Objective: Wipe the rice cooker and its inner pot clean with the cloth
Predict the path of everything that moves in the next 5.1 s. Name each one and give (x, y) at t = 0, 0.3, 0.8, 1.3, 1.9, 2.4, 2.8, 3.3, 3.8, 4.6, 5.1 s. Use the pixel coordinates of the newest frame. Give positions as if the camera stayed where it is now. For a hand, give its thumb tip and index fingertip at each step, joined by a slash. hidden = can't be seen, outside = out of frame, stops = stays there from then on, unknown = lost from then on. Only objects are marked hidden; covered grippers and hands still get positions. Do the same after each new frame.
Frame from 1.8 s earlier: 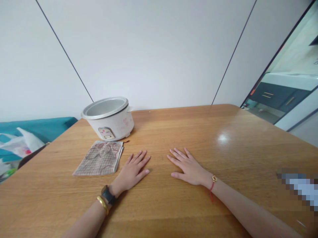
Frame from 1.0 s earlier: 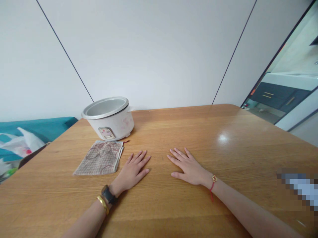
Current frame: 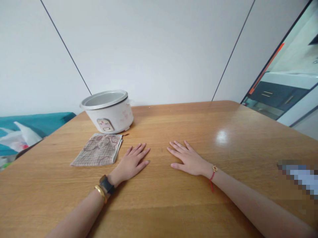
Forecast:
right hand: (170, 166)/(167, 148) (171, 165)/(167, 148) (170, 164)/(167, 148) (183, 153)/(183, 141) stops

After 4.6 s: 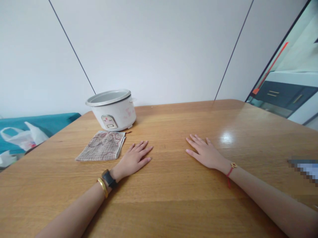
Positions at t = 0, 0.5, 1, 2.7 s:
white rice cooker: (113, 114) (113, 114) (113, 115) (169, 111)
checked cloth: (103, 146) (103, 146) (103, 146) (184, 143)
left hand: (151, 158)/(152, 147) (110, 116)/(101, 106) (74, 98)/(85, 103) unknown

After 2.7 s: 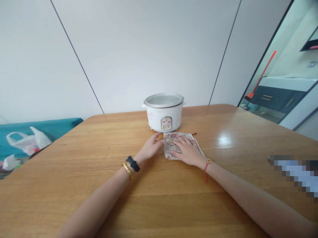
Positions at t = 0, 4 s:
metal inner pot: (164, 101) (138, 146)
checked cloth: (180, 145) (188, 145)
right hand: (170, 152)/(171, 142) (179, 143)/(180, 132)

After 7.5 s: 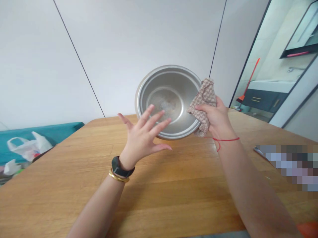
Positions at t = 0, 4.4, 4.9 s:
metal inner pot: (169, 102) hidden (213, 116)
checked cloth: (204, 106) (180, 161) (180, 161)
left hand: (164, 132)/(158, 117) (140, 133)/(141, 135) unknown

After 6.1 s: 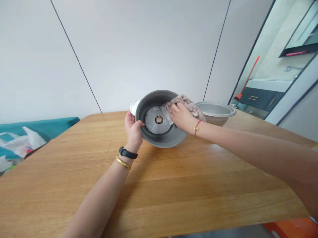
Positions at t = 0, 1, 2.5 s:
checked cloth: (183, 108) hidden (170, 108)
left hand: (144, 123)/(137, 110) (145, 117)/(139, 108) (147, 124)/(138, 112)

